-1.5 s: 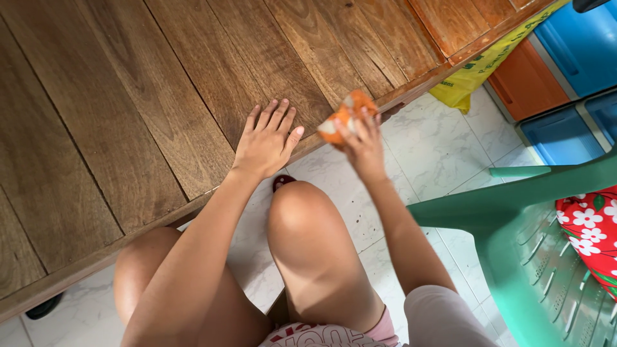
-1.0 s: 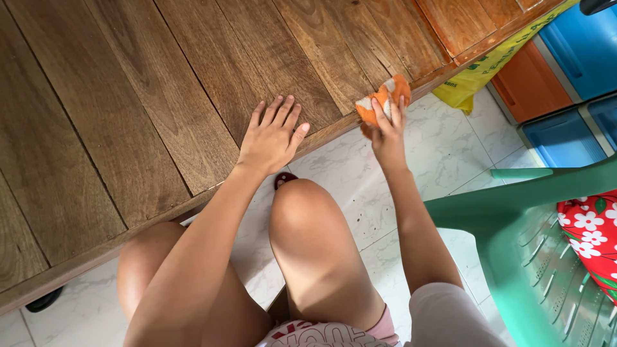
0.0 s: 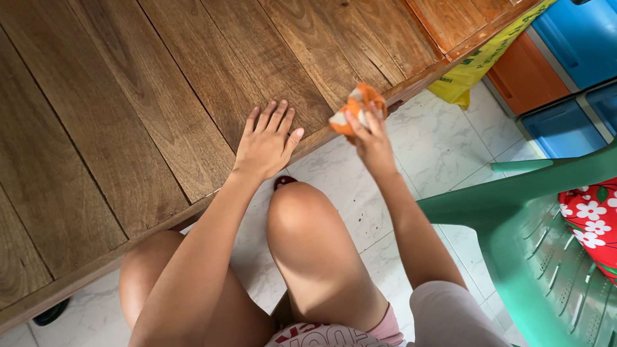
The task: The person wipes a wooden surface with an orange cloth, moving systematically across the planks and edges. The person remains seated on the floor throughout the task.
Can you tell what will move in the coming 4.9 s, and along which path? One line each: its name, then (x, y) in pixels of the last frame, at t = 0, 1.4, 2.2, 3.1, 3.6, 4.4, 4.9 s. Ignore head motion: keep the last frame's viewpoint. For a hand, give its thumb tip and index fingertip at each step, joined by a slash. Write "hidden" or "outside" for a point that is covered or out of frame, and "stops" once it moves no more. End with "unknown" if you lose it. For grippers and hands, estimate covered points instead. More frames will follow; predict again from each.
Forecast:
orange cloth with white spots: (358, 110) (363, 132) (341, 141) (357, 128) (377, 134) (351, 134) (359, 142)
right hand: (346, 137)/(344, 115) (393, 124)/(378, 114) (361, 132)/(349, 128) (376, 118)/(357, 119) (401, 129)/(388, 125) (366, 126)/(356, 125) (380, 137)/(370, 132)

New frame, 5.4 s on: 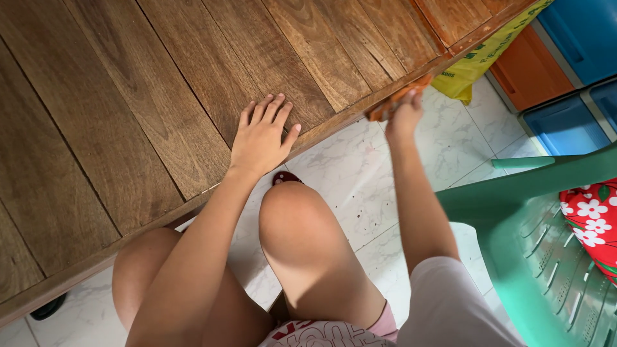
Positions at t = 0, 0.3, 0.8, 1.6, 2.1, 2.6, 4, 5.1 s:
orange cloth with white spots: (397, 100) (354, 124) (381, 125) (341, 134) (330, 154) (358, 126) (383, 116) (330, 162)
left hand: (297, 127)/(287, 105) (296, 127)/(285, 103) (295, 127)/(285, 104) (296, 127)/(285, 103) (295, 129)/(286, 104) (290, 136)/(282, 107) (257, 147)/(247, 126) (223, 145)/(222, 114)
right hand: (413, 90)/(408, 84) (361, 118)/(353, 119) (397, 119)/(399, 110) (357, 124)/(346, 125) (349, 145)/(342, 138) (373, 117)/(365, 111) (389, 103)/(393, 91) (345, 152)/(342, 147)

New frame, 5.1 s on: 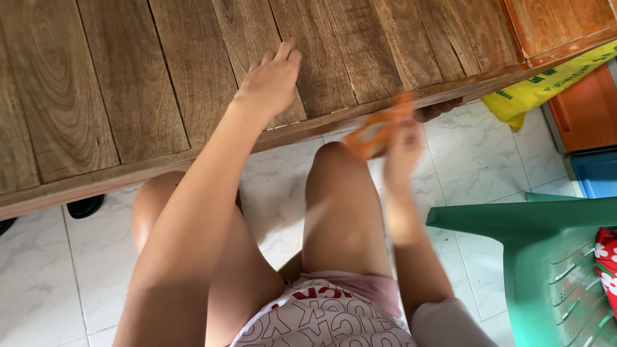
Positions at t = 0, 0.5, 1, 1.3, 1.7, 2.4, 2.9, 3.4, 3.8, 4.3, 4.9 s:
orange cloth with white spots: (379, 130) (394, 120) (342, 133) (309, 145) (281, 168) outside outside outside outside outside outside
left hand: (287, 87)/(293, 57) (295, 113)/(295, 79) (292, 100)/(297, 79) (289, 99)/(296, 77) (305, 97)/(293, 85) outside outside outside outside outside outside
right hand: (398, 122)/(395, 118) (411, 117)/(404, 112) (360, 129)/(351, 121) (323, 139)/(315, 133) (311, 152)/(298, 145) (188, 22)/outside (111, 92)/(59, 56) (83, 144)/(52, 127) (68, 159)/(33, 142) (54, 167)/(23, 143) (52, 167)/(23, 144)

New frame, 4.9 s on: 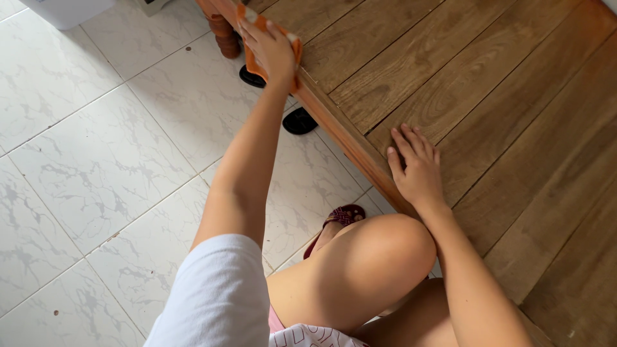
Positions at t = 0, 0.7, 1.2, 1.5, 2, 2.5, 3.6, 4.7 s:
orange cloth with white spots: (268, 45) (343, 118) (309, 80) (280, 39) (290, 53) (354, 125) (282, 58) (315, 87)
left hand: (269, 22)/(240, 17) (356, 113)/(324, 101) (319, 62)/(292, 49) (284, 23)/(255, 12) (297, 45)/(270, 31) (371, 128)/(339, 111) (278, 33)/(248, 23) (316, 79)/(286, 77)
right hand: (391, 151)/(394, 131) (391, 151)/(395, 131) (391, 151)/(396, 132) (392, 149)/(396, 130) (391, 149)/(396, 129) (391, 152)/(396, 128) (374, 137)/(375, 117) (359, 144)/(367, 117)

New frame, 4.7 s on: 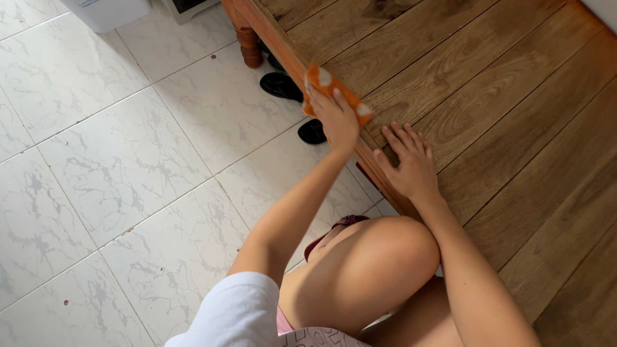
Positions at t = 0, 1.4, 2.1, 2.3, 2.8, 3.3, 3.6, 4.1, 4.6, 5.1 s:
orange cloth with white spots: (335, 96) (291, 54) (352, 124) (352, 123) (350, 122) (282, 79) (286, 56) (312, 85) (337, 113) (338, 117)
left hand: (337, 89)/(308, 85) (288, 33)/(265, 34) (353, 117)/(327, 110) (353, 116)/(326, 111) (350, 116)/(325, 109) (274, 74)/(266, 65) (282, 45)/(268, 40) (309, 76)/(292, 68) (335, 106)/(316, 98) (330, 107)/(317, 97)
right hand: (376, 153)/(385, 128) (382, 147)/(385, 127) (389, 149)/(385, 129) (389, 148)/(385, 129) (387, 147)/(385, 128) (386, 145)/(386, 129) (385, 144)/(385, 129) (386, 145)/(386, 129) (387, 142)/(387, 126) (370, 123)/(373, 105)

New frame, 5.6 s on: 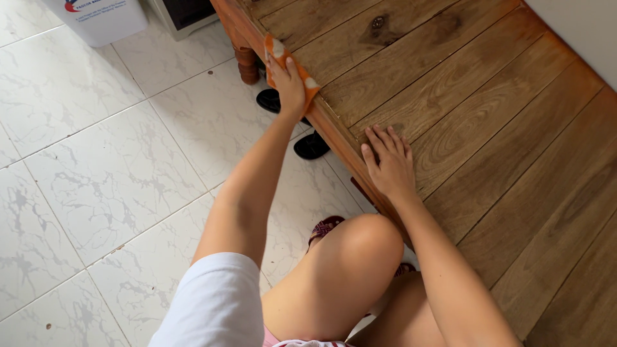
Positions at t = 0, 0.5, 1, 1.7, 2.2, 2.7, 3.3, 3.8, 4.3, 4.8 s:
orange cloth with white spots: (290, 72) (332, 124) (315, 117) (271, 64) (322, 138) (310, 158) (291, 107) (362, 191) (308, 128) (322, 94)
left hand: (288, 59)/(269, 53) (338, 117)/(311, 109) (305, 113)/(294, 100) (256, 50)/(255, 48) (309, 131)/(310, 128) (285, 141)/(308, 142) (285, 102)/(282, 105) (352, 172)/(349, 171) (304, 112)/(295, 105) (334, 105)/(324, 85)
right hand: (364, 147)/(368, 128) (377, 140)/(372, 126) (380, 143)/(373, 133) (365, 144)/(369, 130) (367, 147)/(372, 133) (369, 149)/(371, 134) (366, 146)/(369, 130) (395, 145)/(391, 136) (427, 152)/(422, 143) (422, 153)/(419, 144)

